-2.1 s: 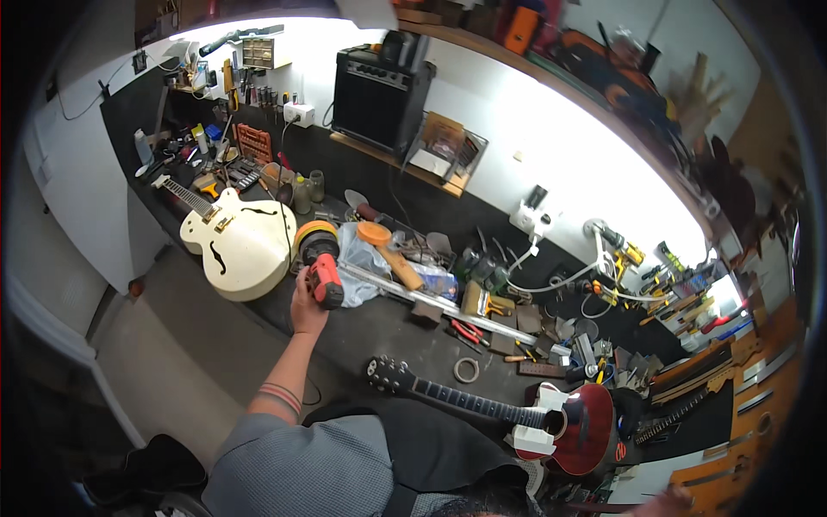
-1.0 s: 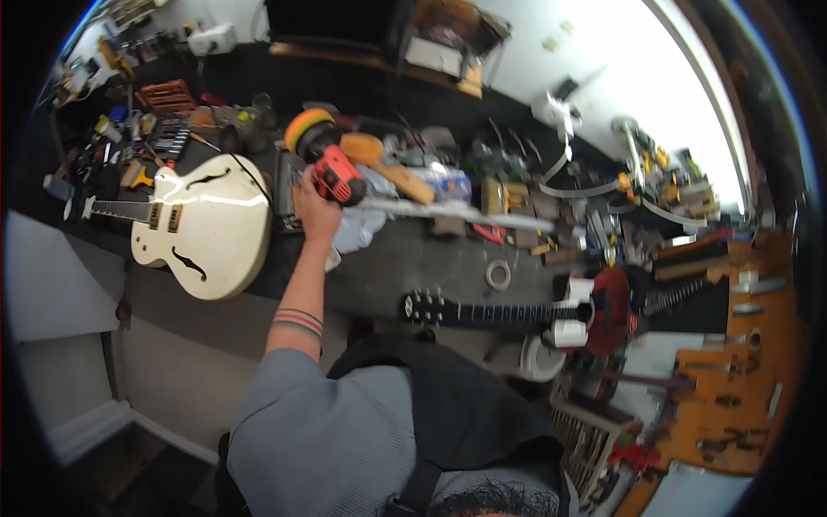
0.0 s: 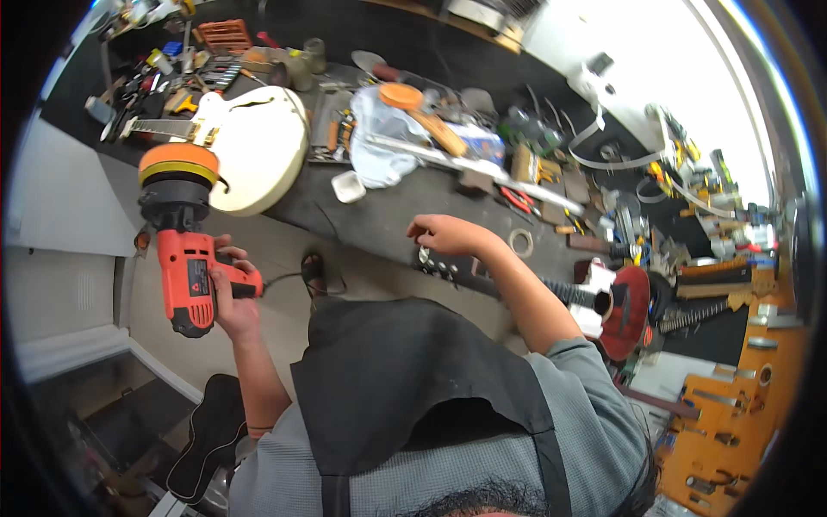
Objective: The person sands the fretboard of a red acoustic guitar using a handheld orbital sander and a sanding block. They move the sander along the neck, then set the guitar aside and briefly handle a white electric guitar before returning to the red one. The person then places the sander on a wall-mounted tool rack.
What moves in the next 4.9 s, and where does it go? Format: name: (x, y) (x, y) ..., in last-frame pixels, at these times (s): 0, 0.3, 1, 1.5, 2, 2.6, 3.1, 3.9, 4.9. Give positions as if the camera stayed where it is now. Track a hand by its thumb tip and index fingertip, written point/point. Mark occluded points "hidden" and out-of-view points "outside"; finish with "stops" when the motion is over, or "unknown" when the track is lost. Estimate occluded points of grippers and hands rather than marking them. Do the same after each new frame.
red corded orbital sander with orange pad: (185, 246) (161, 225) (154, 200) (128, 122) (356, 296) (494, 481) (623, 436) (630, 451) (684, 417)
left hand: (212, 264)/(210, 238) (173, 253)/(185, 228) (150, 229)/(168, 215) (116, 184)/(160, 166) (289, 317)/(313, 279) (460, 474)/(487, 468) (599, 445)/(601, 441) (612, 459)/(617, 451) (672, 430)/(675, 422)
right hand: (422, 239)/(411, 234) (297, 86)/(295, 86) (246, 42)/(247, 51) (235, 267)/(228, 277) (402, 444)/(395, 433) outside (512, 482)/(507, 474) (587, 511)/(590, 515) (609, 494)/(612, 484)

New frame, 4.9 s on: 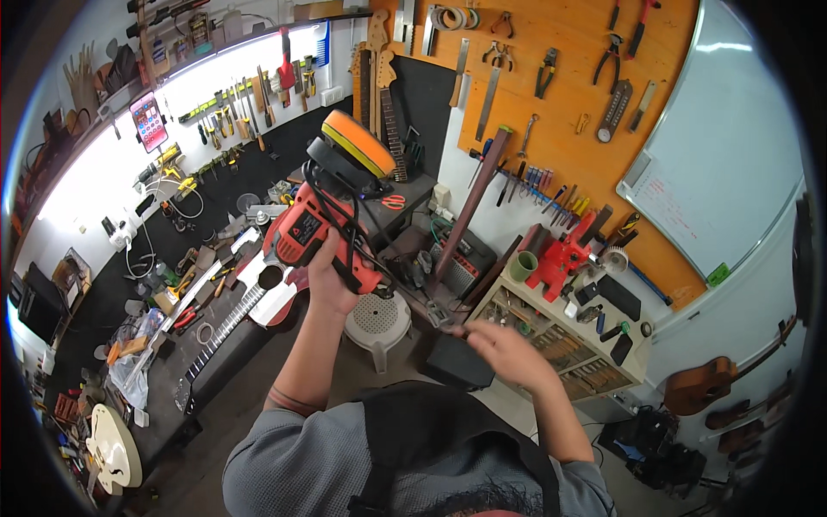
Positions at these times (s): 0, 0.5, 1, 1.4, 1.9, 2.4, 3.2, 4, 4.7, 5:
red corded orbital sander with orange pad: (323, 204) (383, 279) (436, 232) (527, 115) outside outside outside outside stops
left hand: (334, 228)/(345, 217) (342, 293)/(360, 250) (421, 273)/(430, 234) (522, 171)/(514, 119) outside outside outside outside outside outside
right hand: (469, 339)/(460, 328) (422, 206)/(428, 211) (466, 219)/(469, 212) (514, 160)/(532, 124) outside outside outside outside outside outside

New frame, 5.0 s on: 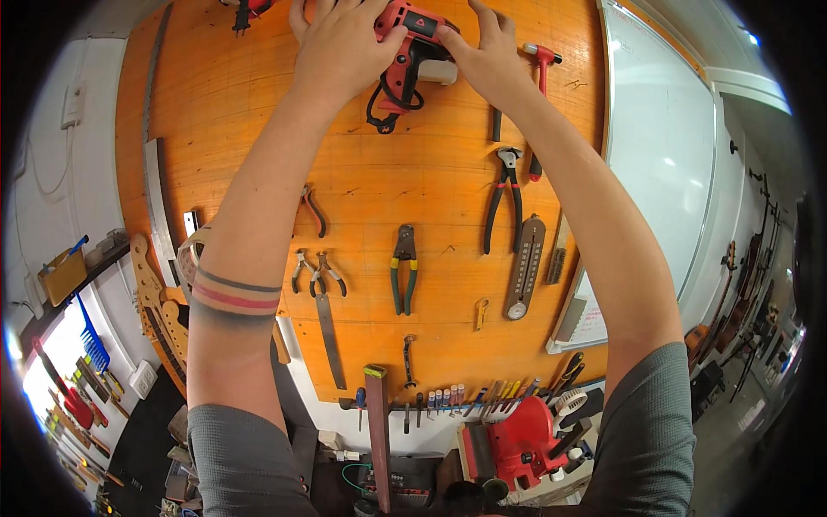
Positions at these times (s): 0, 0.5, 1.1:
left hand: (397, 30)/outside (387, 26)/outside (379, 0)/outside
right hand: (444, 32)/(479, 6) (435, 43)/(461, 15) (435, 24)/(456, 22)

